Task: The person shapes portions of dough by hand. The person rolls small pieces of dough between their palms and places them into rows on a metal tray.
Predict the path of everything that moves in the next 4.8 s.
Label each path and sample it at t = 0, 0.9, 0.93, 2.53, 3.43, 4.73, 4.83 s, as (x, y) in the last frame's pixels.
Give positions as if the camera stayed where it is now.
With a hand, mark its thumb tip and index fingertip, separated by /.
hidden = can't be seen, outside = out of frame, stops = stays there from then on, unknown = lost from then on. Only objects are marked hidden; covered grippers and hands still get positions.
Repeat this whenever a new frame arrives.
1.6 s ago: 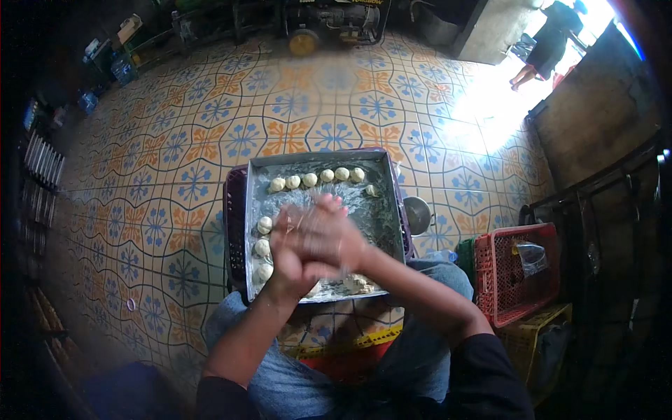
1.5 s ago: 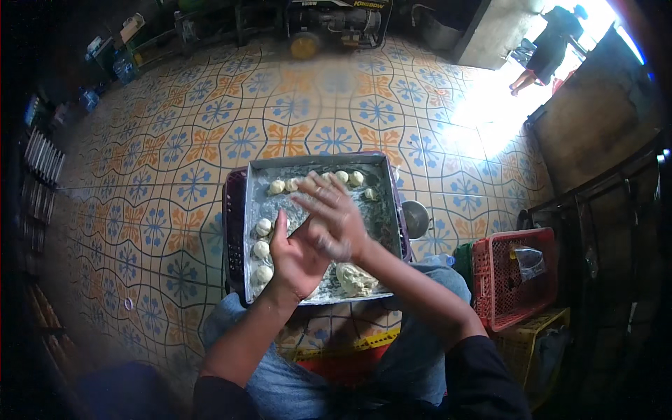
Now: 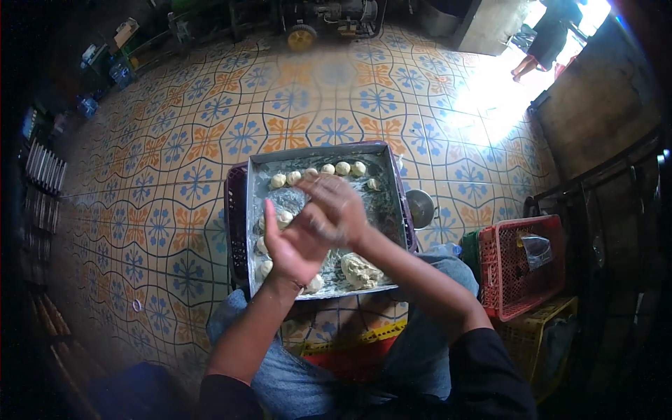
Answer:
round dough ball: hidden (294, 220) (296, 221) (317, 200) hidden (312, 228) (316, 225)
left hand: (265, 201)/(327, 187) (280, 196)/(309, 192) (283, 196)/(312, 193) (294, 201)/(315, 174) (287, 199)/(325, 187) (259, 212)/(315, 185) (260, 210)/(314, 184)
right hand: (297, 232)/(291, 199) (328, 200)/(316, 176) (340, 190)/(318, 182) (300, 232)/(290, 204) (309, 213)/(302, 186) (364, 210)/(336, 183) (370, 183)/(341, 178)

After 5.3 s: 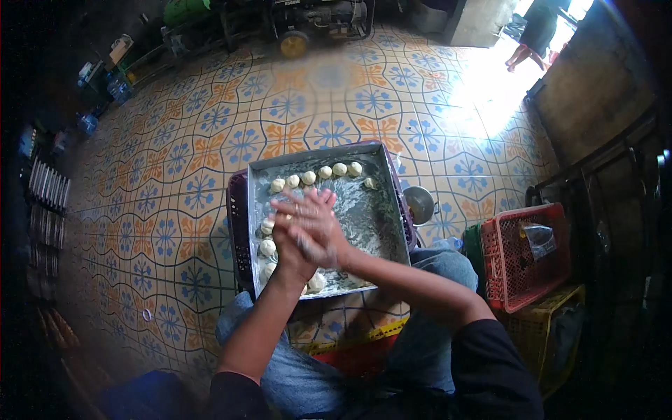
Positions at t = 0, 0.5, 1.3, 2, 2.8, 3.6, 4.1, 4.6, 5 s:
round dough ball: hidden hidden hidden (316, 197) hidden (331, 215) (310, 222) (308, 219) (300, 223)
left hand: (286, 202)/(312, 184) (273, 202)/(320, 185) (277, 200)/(329, 181) (254, 197)/(298, 171) (295, 199)/(324, 184) (213, 176)/(236, 172) (201, 178)/(219, 171) (205, 173)/(225, 167) (207, 172)/(225, 166)
right hand: (302, 214)/(288, 199) (300, 227)/(290, 211) (307, 221)/(308, 202) (342, 183)/(332, 153) (313, 214)/(309, 192) (319, 214)/(326, 216) (325, 201)/(325, 188) (316, 221)/(309, 210) (344, 195)/(342, 180)

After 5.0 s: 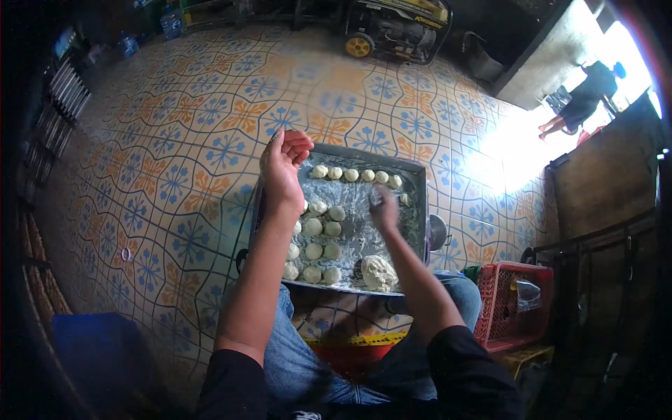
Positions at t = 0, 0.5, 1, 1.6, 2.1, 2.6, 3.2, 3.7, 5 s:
small dough scrap: (404, 198) (404, 200) (378, 191) (314, 171) (331, 183) (359, 212) hidden hidden hidden
round dough ball: (395, 182) (395, 182) (394, 184) (393, 186) (397, 174) (371, 215) hidden hidden hidden
left hand: (277, 132)/(298, 134) (290, 132)/(309, 136) (324, 156)/(333, 168) (301, 145)/(311, 153) (329, 159)/(342, 169) (358, 178)/(371, 193) (396, 230)/(388, 195) (409, 227)/(409, 184) (392, 206)/(396, 208)
right hand: (371, 202)/(374, 187) (401, 207)/(399, 202) (371, 166)/(367, 141) (389, 193)/(390, 179) (401, 186)/(400, 172) (360, 216)/(361, 202) (388, 192)/(357, 183) (408, 199)/(380, 170) (413, 190)/(388, 184)

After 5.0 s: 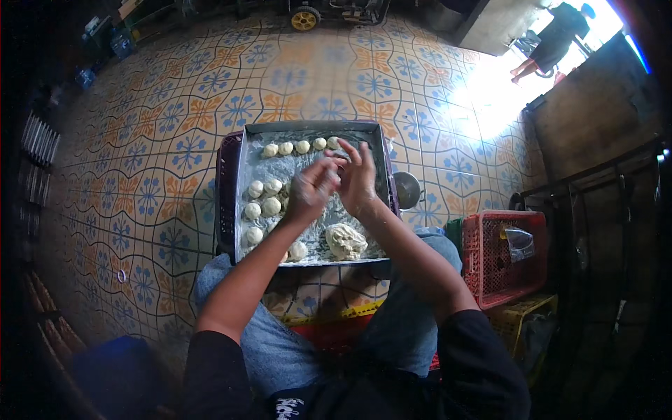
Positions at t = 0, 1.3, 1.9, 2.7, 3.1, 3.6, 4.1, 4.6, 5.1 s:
round dough ball: hidden (330, 209) (319, 198) (305, 184) (296, 186) stops
left hand: (332, 168)/(339, 169) (336, 178)/(346, 191) (297, 152)/(297, 165) (312, 161)/(311, 172) (306, 158)/(307, 171) (304, 160)/(305, 172) (306, 159)/(307, 171) (307, 160)/(309, 172) (304, 162)/(303, 174)
right hand: (360, 147)/(335, 146) (335, 198)/(338, 139) (349, 210)/(337, 193) (351, 211)/(344, 209) (354, 212)/(347, 209) (353, 222)/(348, 217) (349, 223)/(344, 217) (348, 208)/(346, 204) (346, 215)/(340, 210)

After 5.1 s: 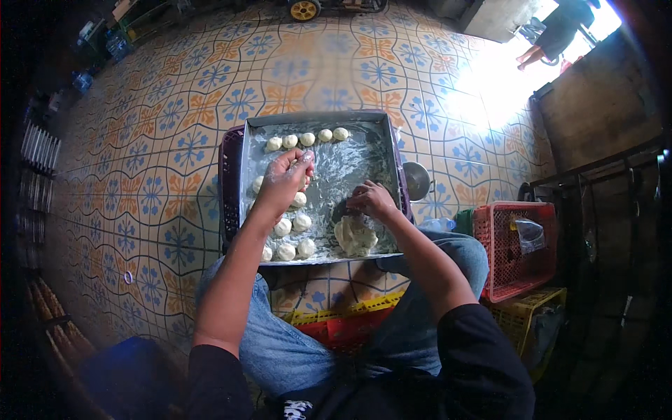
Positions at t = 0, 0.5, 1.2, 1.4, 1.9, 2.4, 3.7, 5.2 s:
round dough ball: (303, 182) (308, 179) (309, 181) (302, 184) (289, 196) (266, 251) (335, 198) hidden
left hand: (312, 155)/(311, 168) (317, 153)/(316, 166) (316, 155)/(315, 169) (310, 157)/(309, 170) (294, 170)/(297, 183) (266, 227)/(271, 234) (332, 199)/(352, 179) (310, 185)/(337, 171)
right hand: (357, 208)/(350, 203) (365, 213)/(359, 207) (337, 211)/(331, 201) (336, 211)/(332, 202) (332, 200)/(331, 196) (332, 204)/(324, 196) (381, 178)/(338, 148) (320, 189)/(315, 164)

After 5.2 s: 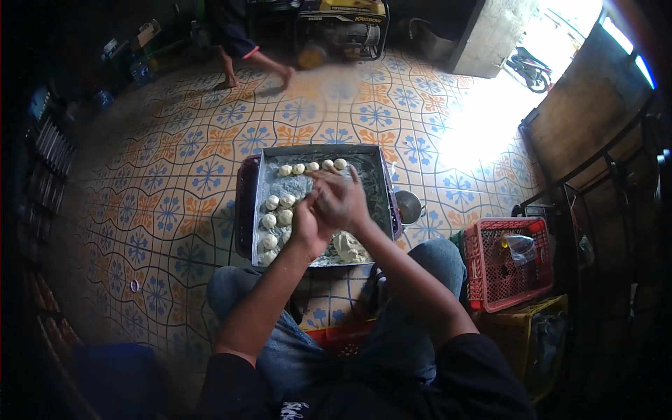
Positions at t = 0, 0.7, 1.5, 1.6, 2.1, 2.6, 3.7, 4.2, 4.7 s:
left hand: (313, 188)/(333, 180) (287, 191)/(322, 178) (294, 197)/(337, 192) (291, 198)/(338, 193) (288, 192)/(344, 185) (305, 199)/(354, 196) (319, 204)/(357, 206) (312, 206)/(362, 202) (299, 204)/(354, 203)
right hand: (320, 186)/(317, 172) (298, 219)/(297, 199) (318, 216)/(309, 195) (318, 212)/(313, 188) (310, 237)/(304, 213) (336, 218)/(329, 198) (338, 206)/(333, 194) (332, 237)/(327, 218) (328, 242)/(316, 223)

